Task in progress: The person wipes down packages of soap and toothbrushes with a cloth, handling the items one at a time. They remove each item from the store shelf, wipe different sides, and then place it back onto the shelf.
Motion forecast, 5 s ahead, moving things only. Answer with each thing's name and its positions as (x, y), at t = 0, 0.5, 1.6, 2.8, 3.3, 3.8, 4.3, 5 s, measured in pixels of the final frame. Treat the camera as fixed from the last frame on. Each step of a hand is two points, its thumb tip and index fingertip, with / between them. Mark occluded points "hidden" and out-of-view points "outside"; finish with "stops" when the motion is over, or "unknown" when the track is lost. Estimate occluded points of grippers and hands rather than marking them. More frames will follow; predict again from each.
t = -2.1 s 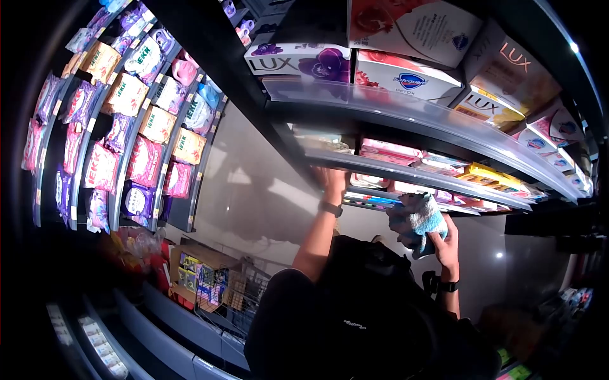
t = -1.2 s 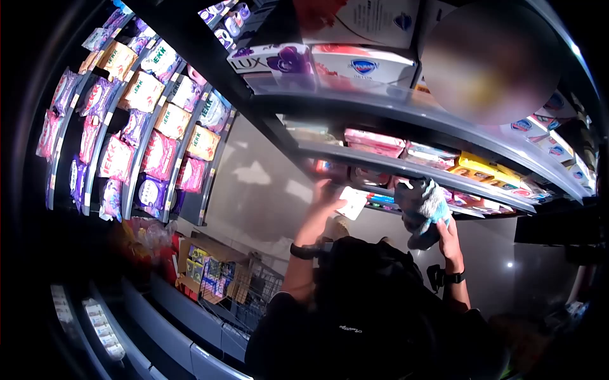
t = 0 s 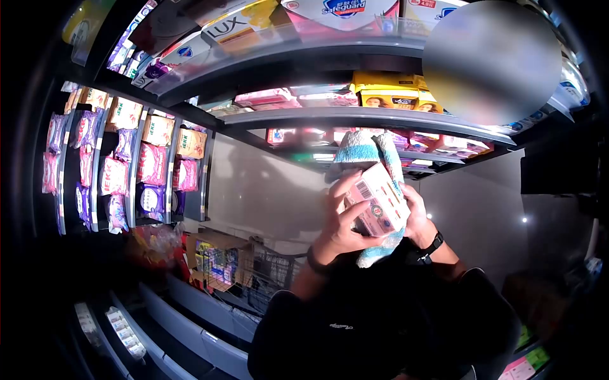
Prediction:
blue and white striped cloth: (369, 157) (413, 172) (402, 190) (388, 185) (390, 194) (406, 197) (474, 215) (502, 242)
pink soap box: (377, 200) (370, 195) (290, 158) (281, 137) stops
left hand: (387, 230)/(368, 196) (382, 231)/(367, 177) (294, 166)/(288, 158) (283, 127)/(276, 128) (286, 139)/(288, 139) (290, 142)/(292, 143) (379, 180)/(379, 176) (398, 153)/(397, 154)
right hand: (400, 185)/(376, 183) (388, 221)/(395, 187) (414, 193)/(410, 173) (398, 194)/(401, 172) (398, 203)/(402, 182) (416, 205)/(421, 186) (491, 218)/(488, 207) (516, 247)/(513, 239)

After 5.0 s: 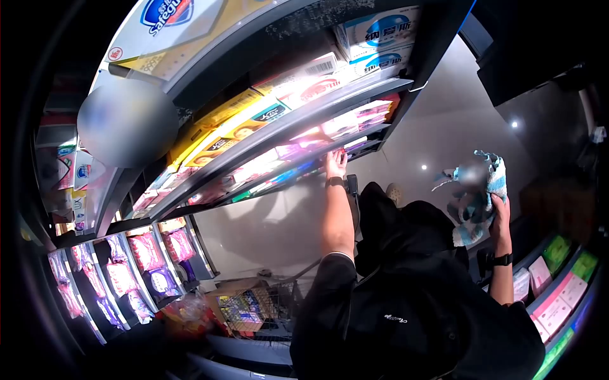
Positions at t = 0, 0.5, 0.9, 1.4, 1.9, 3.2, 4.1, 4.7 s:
blue and white striped cloth: (476, 195) (473, 187) (472, 184) (426, 170) (438, 217) (449, 213) (471, 175) (477, 183)
purple box: (354, 145) (339, 153) (343, 158) (385, 217) (409, 185) hidden (349, 172) hidden
left hand: (327, 146)/(329, 145) (330, 148)/(331, 149) (341, 162)/(341, 158) (376, 225)/(379, 205) (409, 230)/(408, 199) (423, 216)/(417, 194) (345, 172)/(347, 170) (326, 145)/(330, 144)
right hand: (495, 195)/(489, 185) (488, 182)/(481, 173) (487, 180)/(479, 171) (447, 199)/(435, 175) (445, 252)/(425, 252) (458, 239)/(446, 215) (485, 177)/(475, 172) (491, 189)/(483, 186)

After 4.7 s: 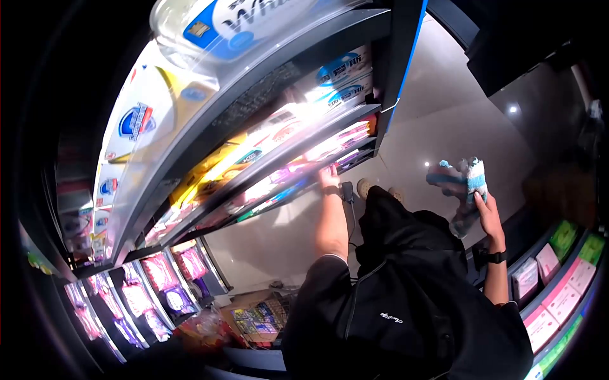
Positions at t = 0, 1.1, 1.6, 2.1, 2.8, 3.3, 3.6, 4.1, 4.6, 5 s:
blue and white striped cloth: (463, 188) (428, 196) (417, 217) (411, 210) (394, 184) (383, 184) (357, 207) (394, 230) (385, 215) (380, 260)
blue and yellow box: hidden hidden hidden hidden (299, 192) (331, 223) (377, 241) (400, 256) (399, 259) (374, 246)
left hand: (320, 160)/(323, 159) (293, 174)/(297, 170) (293, 176)/(298, 172) (297, 175)/(302, 173) (291, 190)/(299, 189) (328, 226)/(324, 204) (371, 223)/(349, 191) (403, 254)/(381, 219) (408, 271)/(382, 245) (387, 247)/(378, 233)
right hand: (477, 192)/(471, 190) (443, 203)/(437, 200) (432, 226)/(426, 217) (425, 219)/(419, 209) (414, 187)/(403, 180) (397, 189)/(386, 184) (384, 234)/(365, 216) (425, 247)/(407, 226) (417, 224)/(397, 222) (415, 269)/(388, 271)

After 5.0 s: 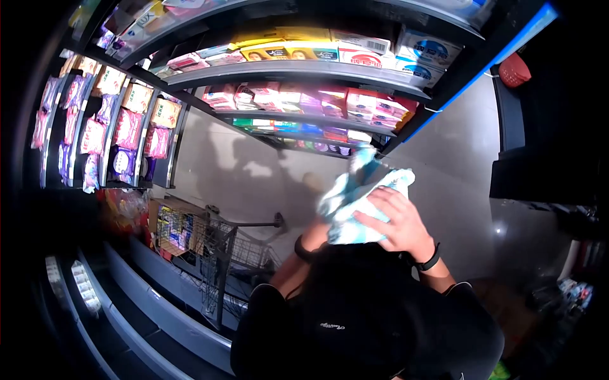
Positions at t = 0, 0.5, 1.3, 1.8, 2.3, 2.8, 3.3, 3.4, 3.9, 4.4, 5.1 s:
blue and white striped cloth: (360, 198) (386, 180) (407, 180) (399, 173) (399, 171) (396, 164) (382, 159) (381, 160) (374, 160) (372, 160) (365, 156)
blue and yellow box: (354, 193) (337, 177) (313, 133) (316, 136) (302, 134) (288, 132) hidden hidden hidden hidden hidden
left hand: (357, 208)/(357, 193) (335, 175)/(340, 160) (306, 127)/(309, 127) (313, 130)/(310, 134) (310, 116)/(310, 118) (293, 125)/(294, 128) (288, 121)/(290, 122) stops
right hand: (380, 228)/(362, 209) (403, 171)/(394, 167) (426, 181)/(424, 175) (417, 172)/(415, 168) (417, 170)/(417, 166) (414, 162)/(415, 158) (400, 158)/(400, 153) (397, 160)/(398, 155) (390, 163)/(391, 157) (390, 161)/(393, 155) (383, 155)/(384, 149)

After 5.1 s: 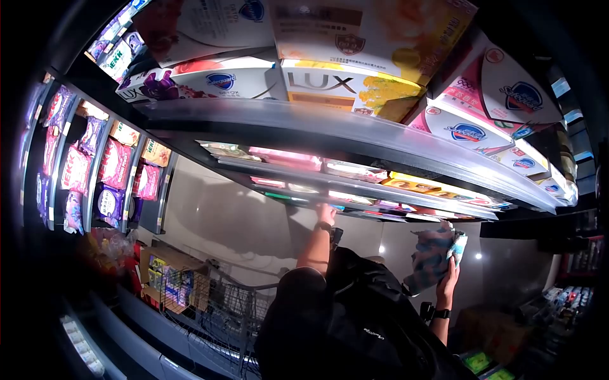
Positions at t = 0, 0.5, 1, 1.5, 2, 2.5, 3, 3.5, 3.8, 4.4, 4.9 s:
blue and white striped cloth: (435, 256) (435, 255) (444, 254) (411, 277) (417, 270) (418, 266) (437, 256) (428, 252) (427, 248) (434, 254) (433, 257)
yellow and green box: hidden (329, 215) (335, 247) (366, 275) (404, 308) (410, 305) (336, 231) (330, 207) (324, 206) hidden hidden
left hand: (327, 194)/(324, 195) (320, 207)/(325, 207) (332, 244)/(334, 236) (404, 299)/(404, 267) (408, 311)/(394, 284) (415, 303)/(409, 283) (333, 227)/(331, 225) (324, 201)/(329, 197) (331, 201)/(321, 197) (331, 194)/(317, 192) (318, 192)/(327, 186)
right hand: (453, 258)/(450, 250) (453, 256)/(451, 247) (461, 250)/(454, 244) (419, 300)/(411, 290) (430, 290)/(416, 278) (429, 283)/(422, 267) (451, 264)/(449, 253) (446, 258)/(442, 249) (443, 257)/(444, 248) (445, 266)/(449, 256) (449, 267)/(448, 258)

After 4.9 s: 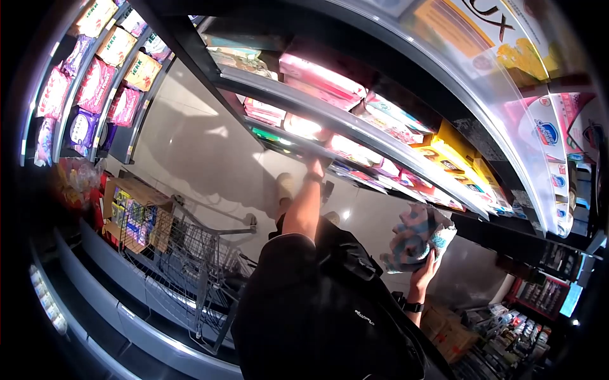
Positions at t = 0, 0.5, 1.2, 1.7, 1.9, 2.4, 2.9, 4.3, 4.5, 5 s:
blue and white striped cloth: (420, 237) (419, 237) (419, 238) (415, 231) (413, 231) (403, 226) (401, 223) (357, 219) (374, 241) (421, 259)
white box: hidden hidden hidden hidden hidden hidden (291, 149) hidden hidden (389, 289)
left hand: (314, 139)/(323, 136) (313, 140)/(323, 143) (327, 142)/(317, 143) (294, 137)/(295, 139) (286, 130)/(286, 133) (285, 135)/(286, 137) (284, 140)/(283, 137) (332, 194)/(343, 186) (345, 223)/(358, 210) (389, 304)/(378, 271)
right hand: (434, 253)/(434, 242) (430, 251)/(432, 241) (433, 251)/(434, 241) (430, 246)/(430, 236) (428, 245)/(430, 234) (416, 241)/(421, 231) (413, 238)/(413, 229) (363, 248)/(362, 225) (376, 267)/(385, 247) (416, 286)/(424, 257)

